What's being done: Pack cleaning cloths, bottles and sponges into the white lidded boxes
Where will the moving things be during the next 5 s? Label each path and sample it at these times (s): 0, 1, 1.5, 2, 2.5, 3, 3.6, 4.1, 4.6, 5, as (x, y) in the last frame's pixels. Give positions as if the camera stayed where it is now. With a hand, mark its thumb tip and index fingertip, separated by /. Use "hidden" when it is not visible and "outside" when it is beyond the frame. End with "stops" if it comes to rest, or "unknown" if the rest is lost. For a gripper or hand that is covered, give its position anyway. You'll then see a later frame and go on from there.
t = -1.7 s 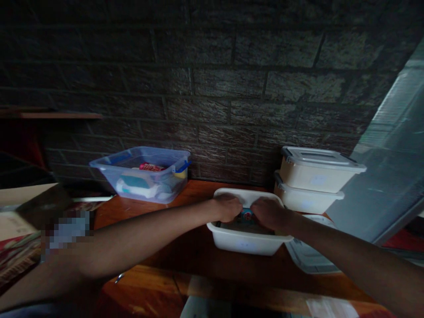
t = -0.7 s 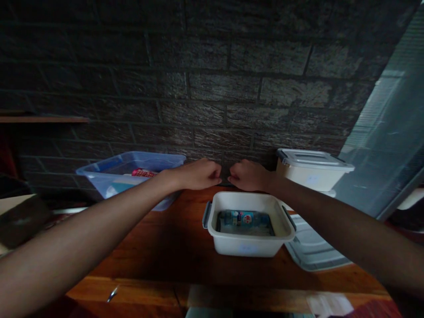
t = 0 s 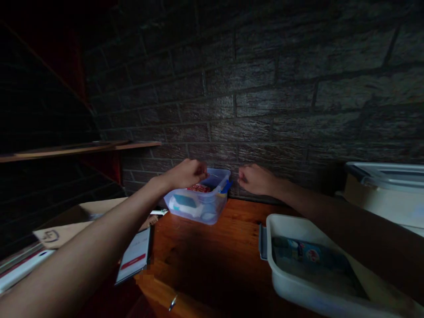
yellow and green sponge: (219, 192) (219, 192) (219, 192) (222, 180) (228, 161) (296, 174) (332, 192) (344, 198) stops
left hand: (207, 176)/(205, 178) (212, 186)/(211, 183) (212, 188)/(210, 185) (212, 183)/(210, 181) (206, 156)/(205, 158) (302, 170)/(295, 161) (338, 214)/(324, 178) (345, 221)/(340, 180) (331, 200)/(334, 181) (338, 211)/(334, 181)
right hand: (241, 180)/(242, 180) (207, 187)/(207, 182) unknown

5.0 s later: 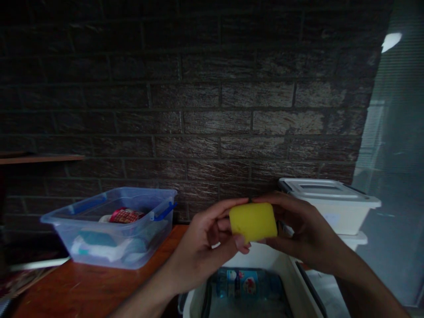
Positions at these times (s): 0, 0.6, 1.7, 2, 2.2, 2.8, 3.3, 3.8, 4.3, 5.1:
yellow and green sponge: (253, 223) (252, 218) (251, 213) (252, 216) (252, 218) (251, 220) (251, 224) (250, 224) (253, 223) (253, 229)
left hand: (246, 238)/(249, 202) (246, 232)/(249, 199) (238, 220)/(242, 200) (242, 228)/(246, 206) (244, 235)/(247, 209) (250, 241)/(249, 213) (243, 233)/(249, 215) (244, 232)/(250, 212) (245, 235)/(249, 212) (248, 240)/(251, 216)
right hand: (264, 242)/(256, 203) (264, 240)/(256, 199) (264, 229)/(259, 199) (265, 234)/(258, 205) (268, 226)/(258, 203) (262, 235)/(254, 211) (261, 240)/(252, 209) (265, 240)/(258, 215) (268, 234)/(261, 215) (268, 236)/(260, 215)

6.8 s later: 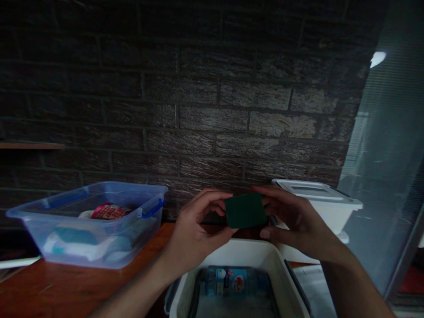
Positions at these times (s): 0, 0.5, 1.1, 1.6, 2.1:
yellow and green sponge: (246, 211) (247, 215) (246, 223) (247, 213) (244, 222)
left hand: (235, 226)/(233, 199) (243, 237)/(239, 202) (235, 221)/(239, 212) (239, 226)/(235, 203) (238, 219)/(235, 206)
right hand: (264, 236)/(257, 191) (263, 230)/(256, 199) (257, 223)/(246, 208) (261, 228)/(255, 203) (258, 232)/(250, 211)

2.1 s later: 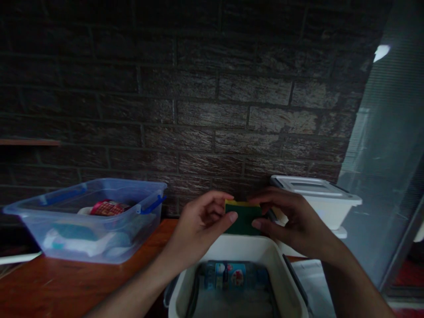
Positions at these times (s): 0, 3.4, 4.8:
yellow and green sponge: (242, 218) hidden (234, 299)
left hand: (237, 215)/(234, 202) (216, 300)/(227, 305) (217, 274)/(214, 276)
right hand: (257, 227)/(249, 206) (243, 306)/(238, 314) outside

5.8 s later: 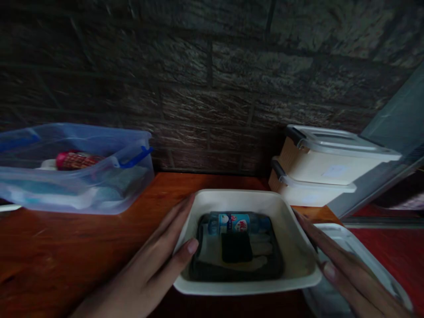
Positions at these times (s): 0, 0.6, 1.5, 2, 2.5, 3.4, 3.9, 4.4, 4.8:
white plastic box with grey latches: (244, 247) (248, 246) hidden hidden hidden outside outside (279, 310) outside
light grey box lid with handle: (354, 265) (354, 265) outside (301, 234) (242, 218) (238, 222) (237, 222) (239, 223) (241, 225)
left hand: (187, 247)/(191, 206) (186, 241)/(194, 203) outside unknown

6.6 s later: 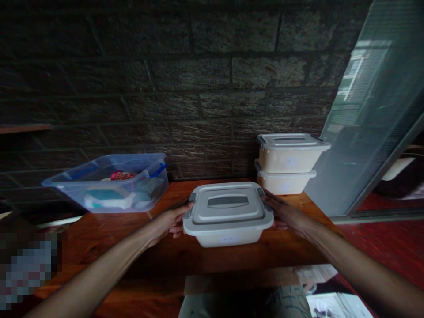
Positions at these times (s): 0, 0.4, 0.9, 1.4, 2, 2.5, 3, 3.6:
white plastic box with grey latches: (229, 227) (243, 233) (282, 228) (303, 225) (313, 224) (312, 225) (309, 224) (306, 222)
light grey box lid with handle: (228, 205) (243, 209) (280, 204) (301, 201) (311, 201) (311, 201) (306, 201) (306, 199)
left hand: (196, 205)/(192, 222) (212, 208)/(211, 230) (252, 202)/(249, 218) (271, 198)/(269, 212) (280, 197)/(278, 204) (278, 197)/(275, 203) (275, 193)/(268, 202) (264, 144)/(260, 148)
right hand: (263, 197)/(258, 192) (281, 201)/(273, 194) (316, 197)/(303, 193) (338, 198)/(322, 193) (347, 197)/(330, 194) (346, 197)/(330, 192) (352, 193)/(339, 191) (327, 142)/(326, 144)

